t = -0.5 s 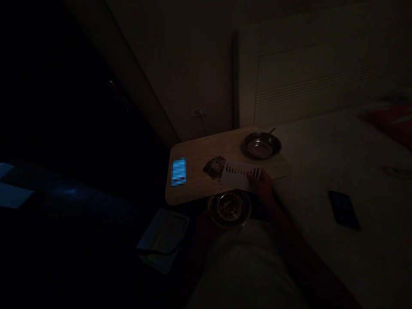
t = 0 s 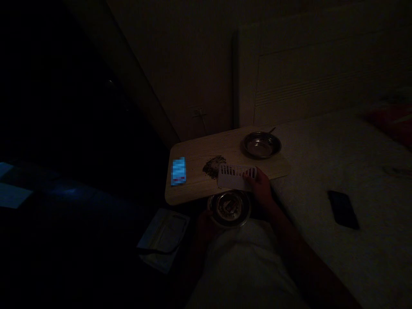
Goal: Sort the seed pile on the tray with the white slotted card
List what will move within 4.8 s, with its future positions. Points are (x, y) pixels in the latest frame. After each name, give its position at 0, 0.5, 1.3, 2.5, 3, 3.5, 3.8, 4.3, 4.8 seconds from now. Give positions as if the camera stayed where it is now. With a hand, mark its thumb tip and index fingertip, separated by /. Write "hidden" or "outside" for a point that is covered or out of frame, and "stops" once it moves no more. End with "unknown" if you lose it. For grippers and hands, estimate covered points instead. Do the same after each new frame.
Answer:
white slotted card: (236, 177) (233, 179) (240, 177) (243, 169) (243, 169) (243, 168) (242, 170) (242, 172) (242, 173)
right hand: (244, 175)/(246, 175) (241, 177)/(242, 177) (248, 175)/(249, 174) (252, 172)/(251, 169) (251, 173)/(250, 169) (251, 173)/(250, 169) (250, 174)/(249, 170) stops

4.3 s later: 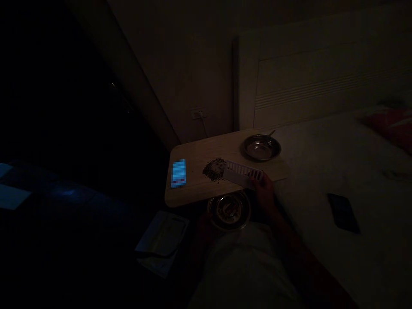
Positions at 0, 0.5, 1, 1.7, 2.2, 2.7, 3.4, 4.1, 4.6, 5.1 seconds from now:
white slotted card: (243, 174) (242, 176) (237, 176) (236, 178) (238, 176) (234, 178) (229, 184) (251, 173) (248, 175) (244, 177)
right hand: (251, 178)/(251, 174) (250, 178)/(251, 175) (246, 178)/(246, 176) (245, 179)/(245, 177) (246, 178)/(246, 175) (243, 178)/(243, 176) (240, 182)/(240, 182) (260, 175)/(260, 173) (256, 176)/(255, 174) (252, 178)/(252, 176)

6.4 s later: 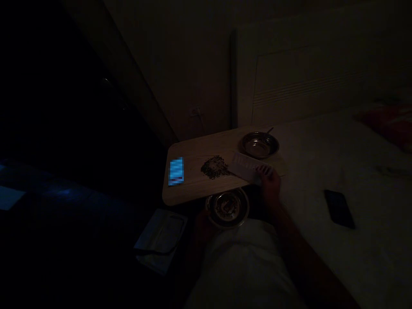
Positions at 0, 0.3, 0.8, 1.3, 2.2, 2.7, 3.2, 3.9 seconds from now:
white slotted card: (250, 169) (249, 167) (240, 172) (239, 172) (240, 175) (243, 175) (239, 176) (230, 178)
right hand: (259, 171)/(260, 170) (259, 172)/(258, 171) (248, 175)/(247, 171) (247, 175)/(246, 172) (249, 176)/(248, 175) (251, 176)/(251, 174) (248, 177)/(247, 176) (240, 179)/(237, 176)

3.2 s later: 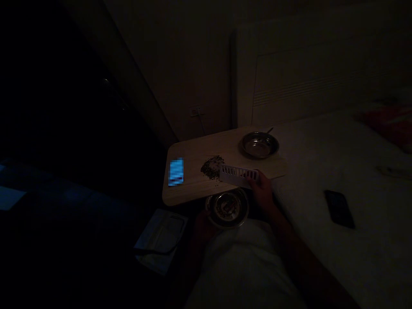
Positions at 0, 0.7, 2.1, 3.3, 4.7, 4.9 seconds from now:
white slotted card: (239, 177) (230, 178) (234, 181) (242, 176) (245, 174) (241, 177)
right hand: (247, 177)/(247, 176) (240, 179)/(237, 177) (244, 179)/(245, 177) (250, 176)/(251, 174) (253, 174)/(254, 172) (249, 176)/(249, 174)

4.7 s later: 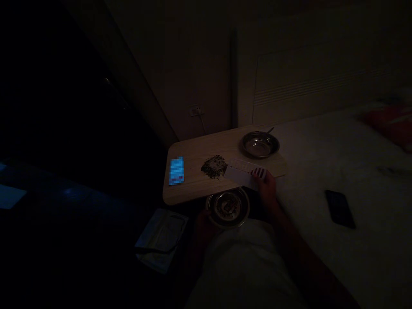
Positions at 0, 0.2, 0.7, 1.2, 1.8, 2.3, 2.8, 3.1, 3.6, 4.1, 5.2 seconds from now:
white slotted card: (245, 173) (241, 176) (237, 180) (247, 174) (249, 172) (248, 171) (249, 171) (250, 170) (251, 170) (252, 169) (238, 176)
right hand: (253, 174)/(254, 172) (249, 176)/(250, 173) (246, 179)/(247, 176) (257, 174)/(258, 172) (259, 173)/(260, 171) (259, 173)/(260, 171) (259, 172)/(260, 171) (259, 172)/(260, 171) (259, 173)/(262, 172) (261, 172)/(262, 171) (245, 180)/(247, 175)

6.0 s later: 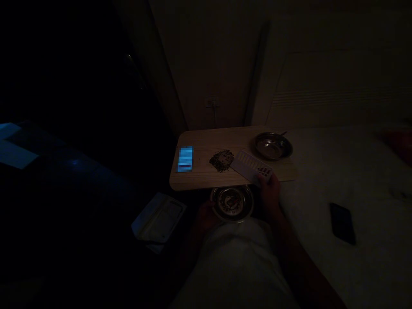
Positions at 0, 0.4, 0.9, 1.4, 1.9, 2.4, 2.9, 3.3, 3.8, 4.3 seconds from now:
white slotted card: (250, 167) (249, 168) (250, 170) (249, 171) (247, 172) (249, 172) (245, 175) (255, 172) (250, 173) (246, 179)

